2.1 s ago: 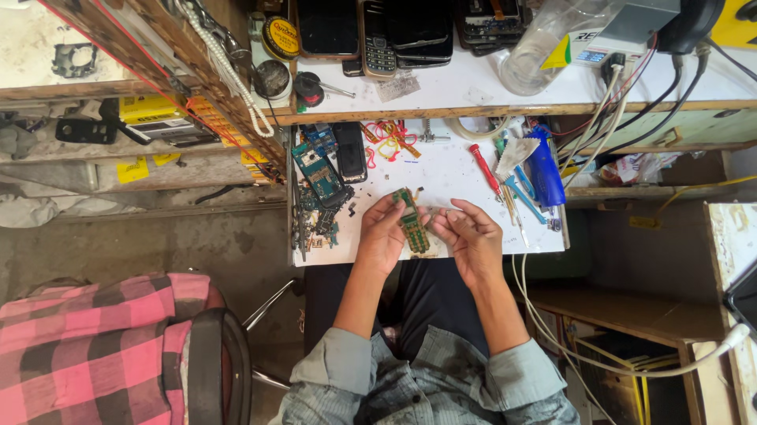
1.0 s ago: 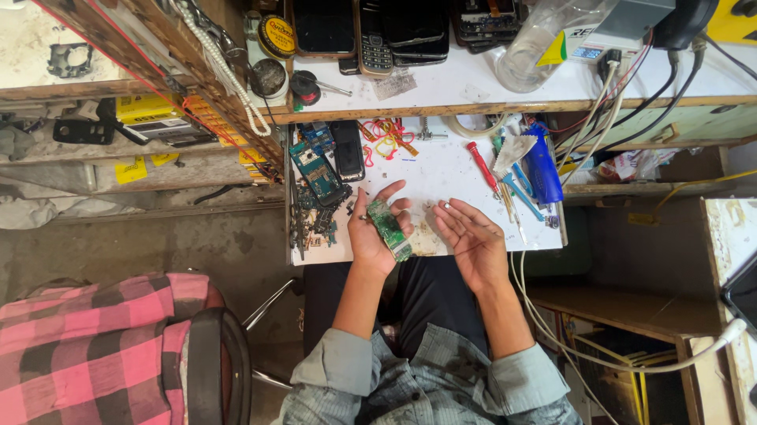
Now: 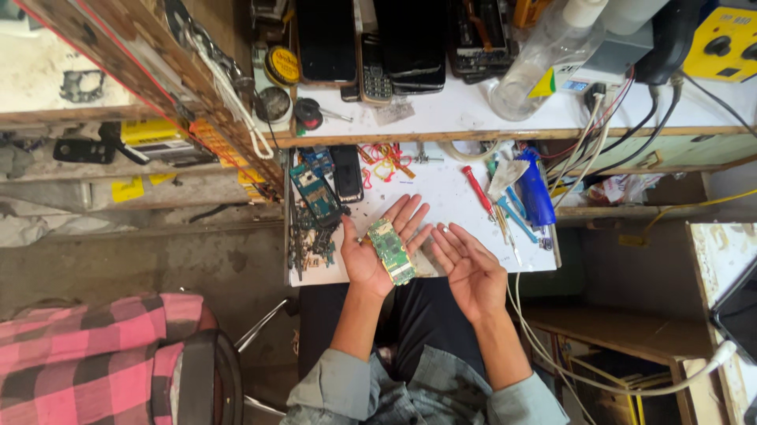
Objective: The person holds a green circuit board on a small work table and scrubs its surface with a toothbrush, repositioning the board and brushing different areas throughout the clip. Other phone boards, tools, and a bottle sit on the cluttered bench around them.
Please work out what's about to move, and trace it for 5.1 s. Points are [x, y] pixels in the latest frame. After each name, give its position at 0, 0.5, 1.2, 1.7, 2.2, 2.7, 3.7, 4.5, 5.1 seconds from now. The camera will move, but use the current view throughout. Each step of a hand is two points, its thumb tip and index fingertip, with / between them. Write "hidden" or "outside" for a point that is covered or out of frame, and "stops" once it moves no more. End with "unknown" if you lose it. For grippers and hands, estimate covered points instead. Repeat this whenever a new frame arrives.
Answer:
green circuit board: [392, 251] [395, 260] [408, 255] [410, 252] [412, 257] [414, 250] stops
small translucent plastic packet: [506, 176] [506, 176] [506, 176] [506, 176] [506, 176] [506, 176] [506, 176] [506, 176] [485, 194]
left hand: [340, 214]/[408, 198] [346, 229]/[393, 222] [397, 225]/[411, 223] [396, 239]/[392, 229] [420, 271]/[410, 243] [423, 259]/[411, 243] stops
right hand: [474, 243]/[451, 227] [455, 252]/[449, 239] [444, 244]/[442, 238] [428, 270]/[435, 255] [446, 277]/[439, 266] [444, 275]/[440, 267] [442, 275]/[437, 267] [491, 217]/[490, 206] [484, 216]/[486, 211]

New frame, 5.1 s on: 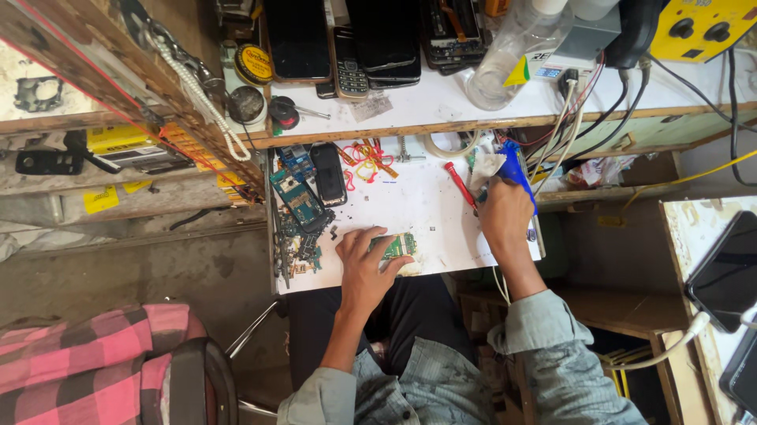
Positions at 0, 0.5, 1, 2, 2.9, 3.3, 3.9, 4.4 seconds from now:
blue and white toothbrush: hidden [530, 156] [509, 163] [368, 240] [344, 267] [381, 225] stops
clear spray bottle: [513, 52] [513, 52] [513, 52] [513, 52] [527, 59] [438, 232] [437, 223] [437, 219]
left hand: [410, 261]/[393, 240] [410, 260]/[392, 239] [408, 258]/[392, 239] [368, 218]/[380, 223] [356, 251]/[351, 236] [389, 233]/[398, 212] [396, 225]/[401, 201] [395, 227]/[399, 203]
right hand: [489, 195]/[491, 189] [530, 166]/[526, 161] [517, 172]/[515, 163] [506, 136]/[539, 115] [505, 67]/outside [415, 239]/[443, 198] [411, 233]/[433, 181] [411, 229]/[433, 176]

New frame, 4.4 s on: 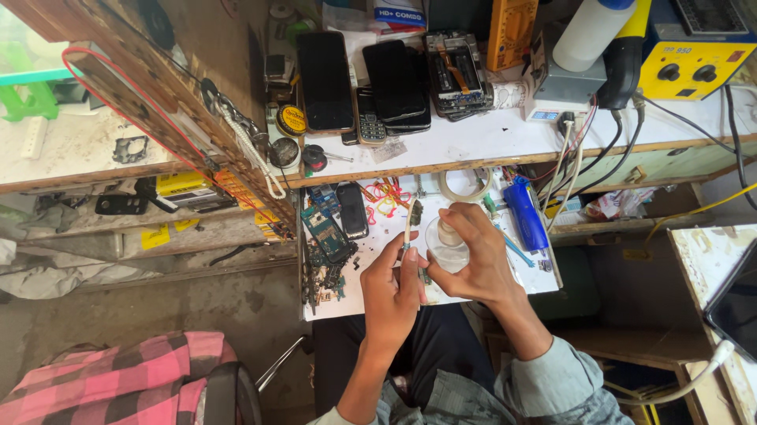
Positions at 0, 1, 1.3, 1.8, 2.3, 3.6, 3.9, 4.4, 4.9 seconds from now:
blue and white toothbrush: [406, 249] [405, 254] [402, 257] [355, 316] [348, 322] [393, 291] [407, 267] [465, 295] [453, 309]
clear spray bottle: [450, 243] [446, 253] [451, 267] [467, 330] [465, 330] [535, 80] [531, 92] stops
left hand: [416, 252]/[419, 233] [415, 255]/[420, 238] [411, 259]/[415, 242] [359, 314]/[365, 298] [353, 321]/[359, 307] [389, 272]/[398, 269] [397, 253]/[409, 253] [417, 285]/[409, 266] [414, 289]/[407, 272]
right hand: [430, 255]/[445, 209] [427, 261]/[439, 213] [437, 266]/[443, 211] [449, 323]/[454, 264] [444, 319]/[452, 258] [495, 97]/[598, 27] [482, 242]/[483, 228] [467, 313]/[455, 317] [461, 336]/[458, 304]

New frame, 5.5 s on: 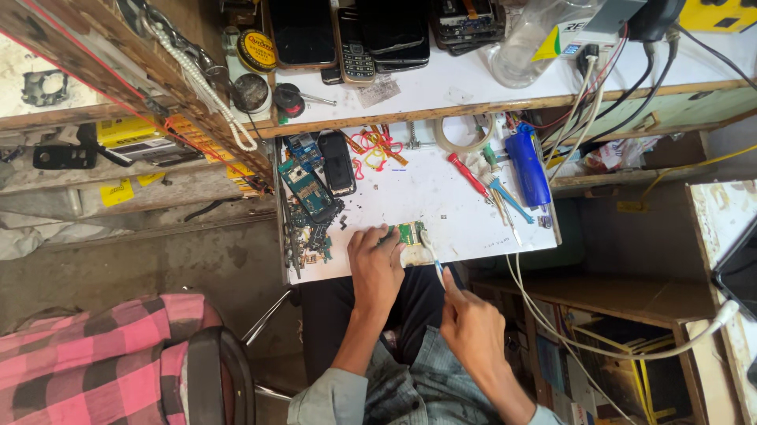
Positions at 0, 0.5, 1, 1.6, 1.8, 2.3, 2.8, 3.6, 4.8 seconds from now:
blue and white toothbrush: [440, 274] [441, 268] [433, 263] [437, 257] [433, 268] [434, 264] [418, 274] [440, 257] [440, 272]
left hand: [401, 246]/[396, 228] [402, 246]/[397, 228] [403, 245]/[398, 227] [404, 245]/[396, 227] [403, 246]/[394, 230] [384, 246]/[387, 237] stops
right hand: [449, 300]/[443, 269] [448, 289]/[443, 261] [445, 293]/[440, 261] [443, 287]/[438, 257] [441, 291]/[433, 260] [438, 293]/[432, 261] [434, 297]/[424, 267] [448, 286]/[446, 257] [450, 300]/[444, 267]

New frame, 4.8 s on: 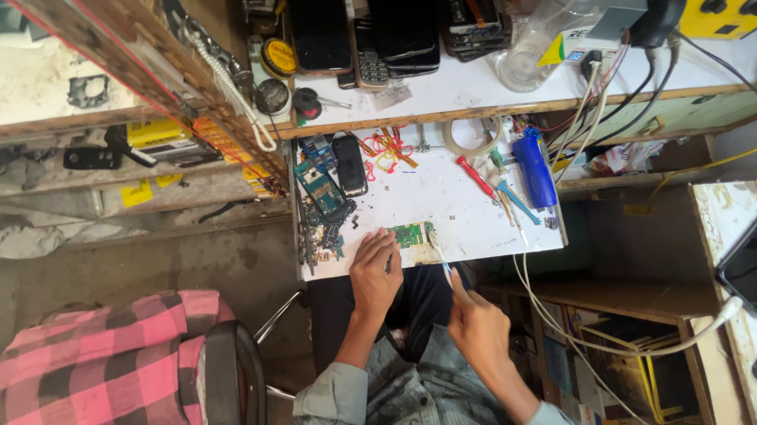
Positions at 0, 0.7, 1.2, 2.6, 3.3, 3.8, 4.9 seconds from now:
blue and white toothbrush: [447, 272] [438, 266] [435, 274] [423, 259] [420, 284] [433, 277] [443, 239]
left hand: [395, 244]/[394, 238] [395, 244]/[394, 237] [397, 243]/[397, 238] [397, 256]/[396, 243] [392, 260]/[390, 246] stops
right hand: [457, 299]/[452, 266] [448, 294]/[443, 263] [450, 299]/[440, 266] [438, 281]/[426, 254] [431, 304]/[422, 273] [443, 301]/[433, 272] [460, 237]/[464, 236]

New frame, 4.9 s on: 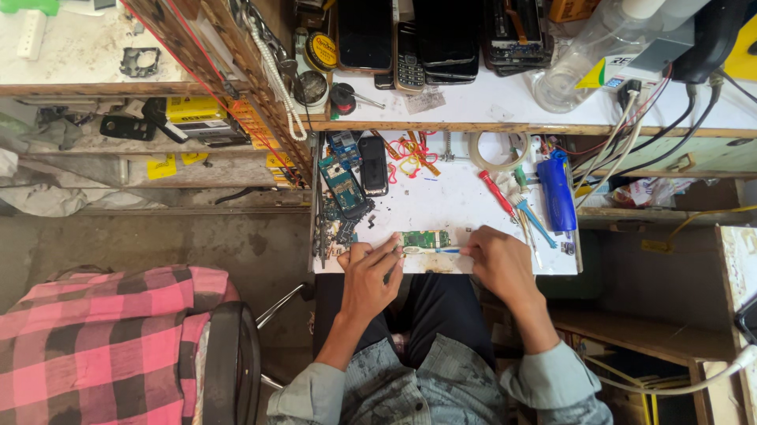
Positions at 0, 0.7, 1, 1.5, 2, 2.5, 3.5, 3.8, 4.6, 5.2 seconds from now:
blue and white toothbrush: [455, 250] [466, 252] [467, 252] [446, 252] [443, 250] [432, 281] [419, 268] [417, 274] [463, 260] [472, 246]
left hand: [401, 264]/[401, 251] [401, 263]/[400, 251] [403, 263]/[396, 235] [404, 264]/[396, 234] [404, 264]/[396, 233] [404, 264]/[394, 233] [405, 262]/[398, 234] [406, 262]/[398, 234] [407, 265]/[409, 250] [408, 265]/[406, 253]
right hand: [472, 250]/[476, 250] [486, 252]/[483, 249] [478, 252]/[482, 251] [463, 252]/[464, 250] [456, 249]/[459, 251] [441, 290]/[441, 280] [424, 298]/[419, 262] [423, 305]/[417, 269] [480, 275]/[464, 255] [490, 251]/[486, 249]

